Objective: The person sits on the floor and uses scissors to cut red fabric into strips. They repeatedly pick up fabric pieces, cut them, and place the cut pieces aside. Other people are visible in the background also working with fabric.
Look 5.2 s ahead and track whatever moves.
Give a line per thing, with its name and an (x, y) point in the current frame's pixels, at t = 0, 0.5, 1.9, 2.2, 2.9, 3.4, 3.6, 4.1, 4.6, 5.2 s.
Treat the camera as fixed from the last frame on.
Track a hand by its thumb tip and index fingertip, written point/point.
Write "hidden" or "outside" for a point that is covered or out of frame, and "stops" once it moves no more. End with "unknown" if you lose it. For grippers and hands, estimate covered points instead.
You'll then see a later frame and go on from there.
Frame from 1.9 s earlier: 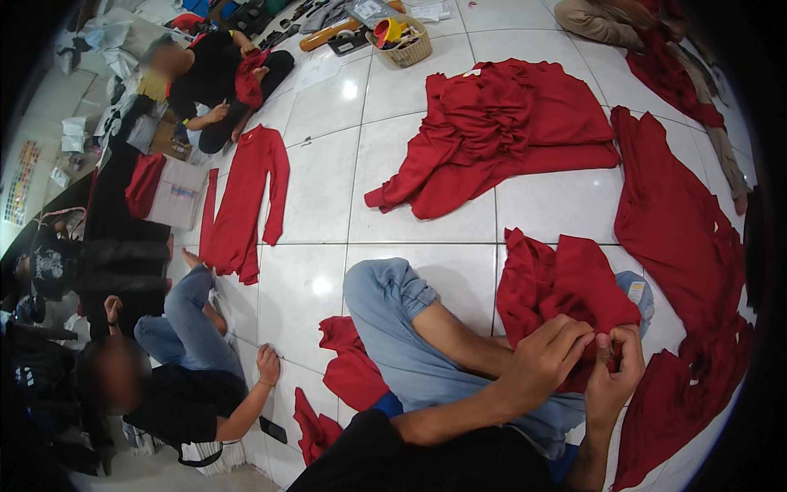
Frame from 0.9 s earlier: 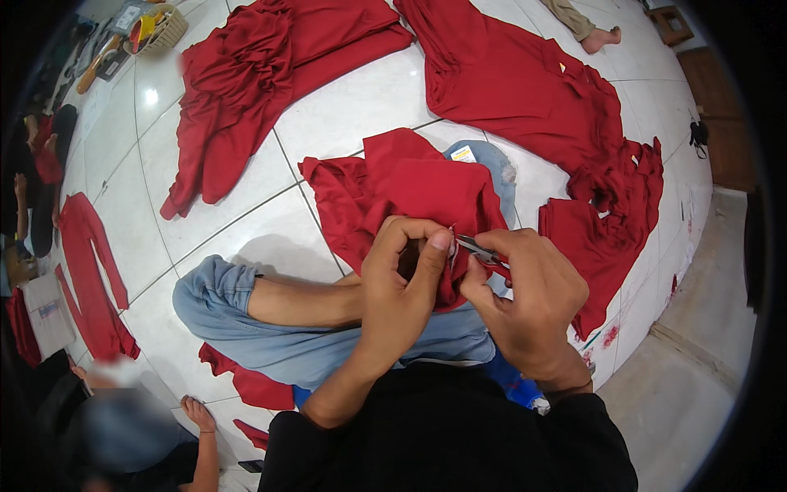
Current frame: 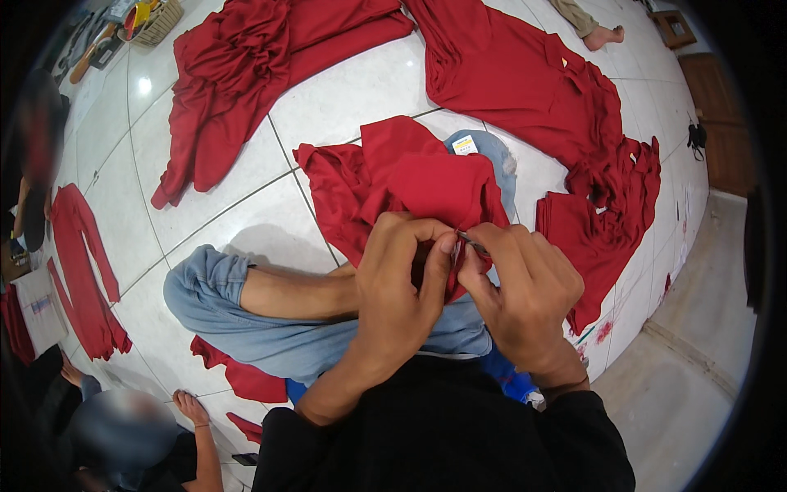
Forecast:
red long-sleeved shirt: (412, 184) (408, 185) (399, 188) (402, 186) (400, 184) (395, 186) (395, 185) (396, 184) (398, 185) (389, 180)
small red thread snips: (475, 244) (509, 220) (483, 242) (474, 241) (503, 219) (497, 241) (496, 232) (493, 239) (473, 238) (482, 236)
left hand: (448, 239)/(440, 232) (450, 243)/(448, 238) (446, 238)/(440, 234) (446, 242)/(440, 238) (435, 232)/(428, 224) (436, 238)/(427, 230) (440, 240)/(434, 236) (451, 231)/(444, 230) (450, 240)/(440, 235) (420, 240)/(405, 237)
right hand: (478, 252)/(480, 234) (469, 220)/(471, 227) (478, 249)/(484, 229) (475, 253)/(480, 230) (471, 231)/(464, 236) (454, 234)/(460, 231) (456, 233)/(461, 232) (487, 248)/(498, 224) (484, 250)/(481, 232) (431, 227)/(442, 219)

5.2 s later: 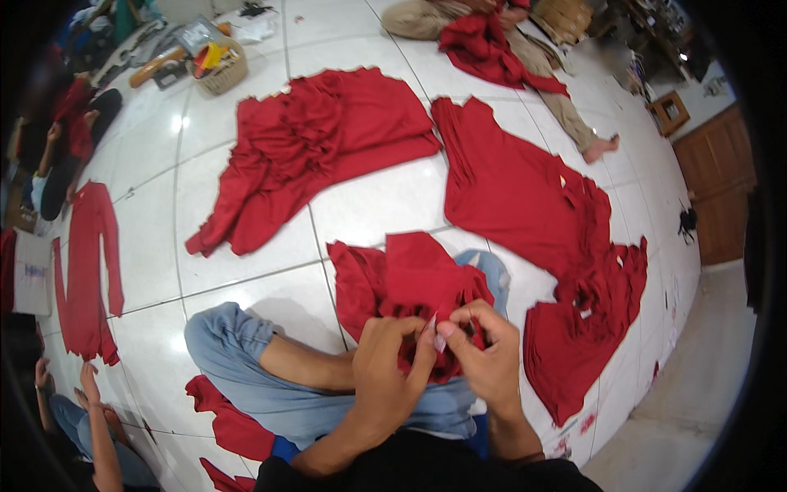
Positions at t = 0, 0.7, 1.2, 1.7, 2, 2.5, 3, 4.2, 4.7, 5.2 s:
red long-sleeved shirt: (413, 285) (378, 280) (380, 286) (386, 285) (384, 286) (383, 285) (389, 283) (233, 237) hidden hidden
small red thread snips: (477, 332) (429, 317) (454, 308) (462, 331) (454, 327) (440, 320) (476, 328) (712, 276) (507, 139) hidden
left hand: (431, 332)/(420, 329) (384, 319)/(377, 310) (408, 320)/(411, 316) (428, 321)/(423, 314) (426, 321)/(423, 319) (425, 324)/(420, 317) (428, 325)/(422, 320) (284, 18)/(258, 14) unknown
right hand: (439, 324)/(448, 318) (394, 316)/(403, 316) (421, 309)/(420, 312) (455, 334)/(463, 317) (456, 331)/(459, 319) (458, 330)/(451, 317) (437, 325)/(447, 314) (702, 287)/(718, 243) (493, 131)/(498, 144) (526, 374)/(518, 389)

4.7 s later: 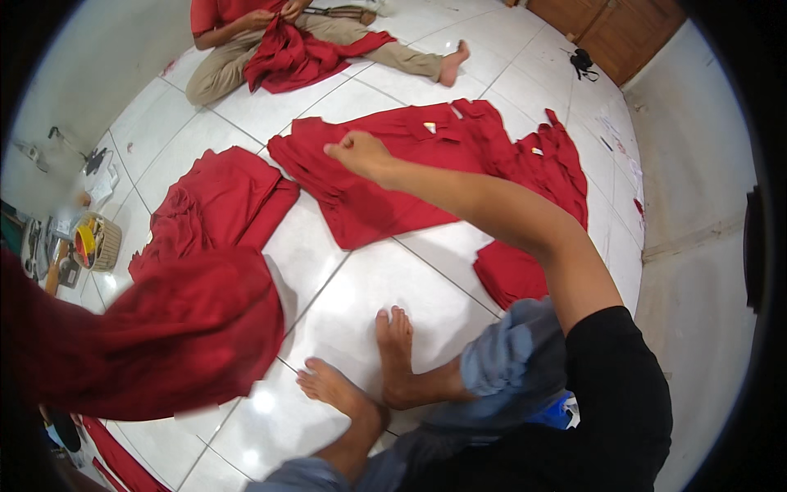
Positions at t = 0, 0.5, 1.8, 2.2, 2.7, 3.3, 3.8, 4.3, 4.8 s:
red long-sleeved shirt: hidden hidden hidden hidden outside (645, 14) (674, 41) hidden hidden
small red thread snips: (346, 144) hidden hidden hidden (652, 74) (609, 48) (592, 39) hidden hidden
right hand: (326, 149)/(341, 154) (508, 328)/(511, 342) (657, 88)/(646, 90) (690, 165)/(679, 168) (651, 70)/(649, 73) (606, 47)/(607, 51) (592, 39)/(590, 43) (598, 64)/(590, 68) (629, 119)/(628, 124)

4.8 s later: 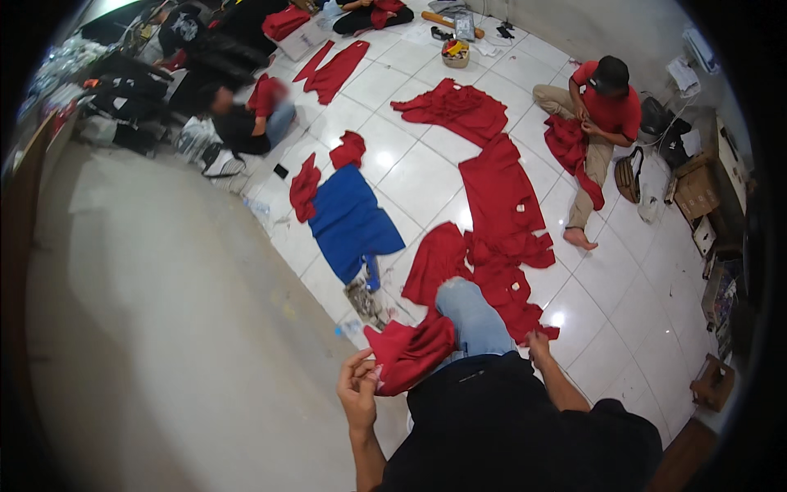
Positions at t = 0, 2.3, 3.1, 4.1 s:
red long-sleeved shirt: (412, 352) (390, 81) (427, 134) (421, 136)
small red thread snips: hidden hidden (440, 178) (424, 151)
left hand: (373, 369)/(368, 349) (402, 72)/(407, 57) (421, 146)/(427, 136) (414, 143)/(413, 147)
right hand: (526, 332)/(524, 336) (410, 139)/(415, 141) (436, 172)/(436, 175) (422, 148)/(427, 149)

